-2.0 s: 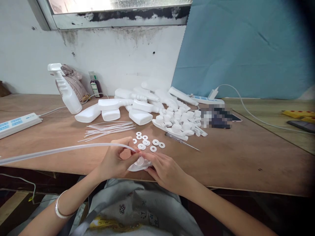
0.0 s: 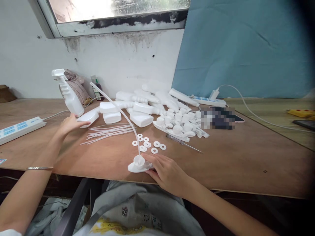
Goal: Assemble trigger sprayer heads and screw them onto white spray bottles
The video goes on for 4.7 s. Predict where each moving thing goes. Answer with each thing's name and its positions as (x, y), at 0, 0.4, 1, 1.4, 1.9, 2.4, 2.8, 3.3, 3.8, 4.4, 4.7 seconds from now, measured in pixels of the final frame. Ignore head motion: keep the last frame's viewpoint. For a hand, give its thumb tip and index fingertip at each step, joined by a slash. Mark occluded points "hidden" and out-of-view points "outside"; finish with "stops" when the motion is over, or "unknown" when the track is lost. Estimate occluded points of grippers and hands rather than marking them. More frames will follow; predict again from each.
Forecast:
white trigger sprayer head: (139, 166) (139, 165) (153, 167) (151, 177) (172, 156) (188, 149) (191, 155) (189, 159) (190, 160) (161, 163) (165, 153)
thin white dip tube: (121, 110) (121, 110) (137, 114) (126, 122) (133, 119) (135, 128) (138, 135) (139, 139) (139, 143) hidden hidden
white plastic spray bottle: (89, 117) (54, 126) (73, 125) (62, 124) (57, 125) (53, 133) (49, 134) (56, 135) (62, 138) (108, 142) (114, 140)
left hand: (89, 121)/(76, 121) (37, 125)/(32, 130) (43, 126)/(58, 122) (30, 129)/(45, 123) (14, 131)/(40, 122) (1, 134)/(35, 122) outside/(34, 125) (9, 132)/(39, 126) (19, 130)/(51, 126) (72, 128)/(92, 126) (83, 130)/(96, 128)
right hand: (148, 168)/(141, 157) (148, 168)/(141, 158) (161, 166)/(163, 154) (161, 176)/(159, 161) (179, 151)/(174, 139) (191, 143)/(180, 133) (192, 144)/(178, 135) (190, 146)/(176, 138) (190, 146)/(176, 139) (164, 152)/(157, 145) (166, 144)/(164, 137)

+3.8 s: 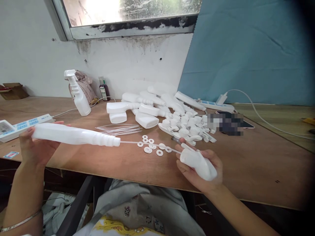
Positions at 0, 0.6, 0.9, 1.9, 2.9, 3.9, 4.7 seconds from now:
white trigger sprayer head: (198, 163) (168, 165) (171, 156) (184, 154) (181, 152) (182, 155) (180, 155)
white plastic spray bottle: (72, 135) (115, 141) (122, 139) (126, 146) (132, 140) (127, 142) (130, 144)
left hand: (35, 125)/(62, 123) (83, 126)/(100, 124) (92, 128)/(104, 127) (96, 134)/(109, 127) (112, 140)/(107, 128) (110, 143)/(97, 141) (104, 145)/(102, 142)
right hand: (198, 149)/(184, 142) (171, 154)/(164, 147) (173, 146)/(171, 139) (173, 161)/(191, 138) (172, 155)/(173, 146) (172, 151)/(167, 156) (168, 156)/(167, 149)

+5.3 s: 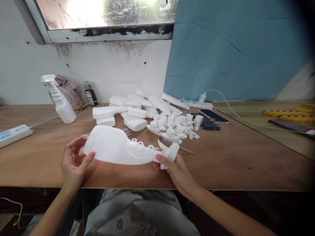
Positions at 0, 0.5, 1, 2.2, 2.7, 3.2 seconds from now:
white trigger sprayer head: (168, 155) (169, 153) (169, 154) (163, 159) (162, 159) (159, 163)
white plastic spray bottle: (117, 147) (119, 150) (114, 152) (102, 159) (105, 158) (107, 156)
left hand: (95, 151)/(83, 137) (102, 152)/(93, 135) (94, 150)/(84, 134) (81, 167)/(66, 165) (79, 164)/(74, 159) (138, 156)/(148, 148)
right hand: (156, 154)/(153, 153) (158, 152)/(156, 152) (159, 152)/(156, 158) (161, 155)/(147, 156) (161, 147)/(149, 162) (153, 161)/(141, 162)

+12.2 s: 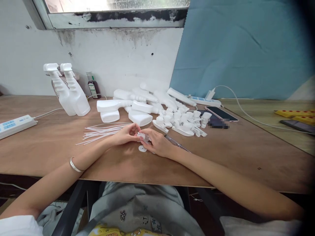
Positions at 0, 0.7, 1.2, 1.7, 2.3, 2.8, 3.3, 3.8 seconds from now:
left hand: (144, 138)/(140, 133) (144, 140)/(139, 135) (143, 140)/(140, 136) (143, 141)/(139, 137) (144, 140)/(139, 138) (143, 142)/(142, 135) (142, 140)/(143, 134) (121, 134)/(117, 133)

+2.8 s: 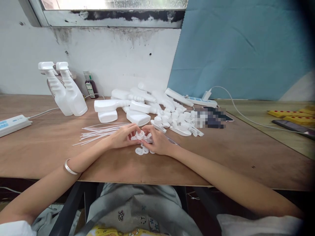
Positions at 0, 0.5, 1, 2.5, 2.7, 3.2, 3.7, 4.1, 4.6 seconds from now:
thin white dip tube: hidden hidden hidden (124, 112) (113, 102) (112, 104) (110, 104) (113, 101) (120, 95)
left hand: (141, 143)/(140, 135) (140, 141)/(141, 134) (119, 134)/(115, 133) (129, 125)/(127, 125) (130, 116)/(127, 115) (131, 119)/(130, 117) (131, 119)/(132, 118) (136, 122)/(134, 119) (141, 129)/(138, 126)

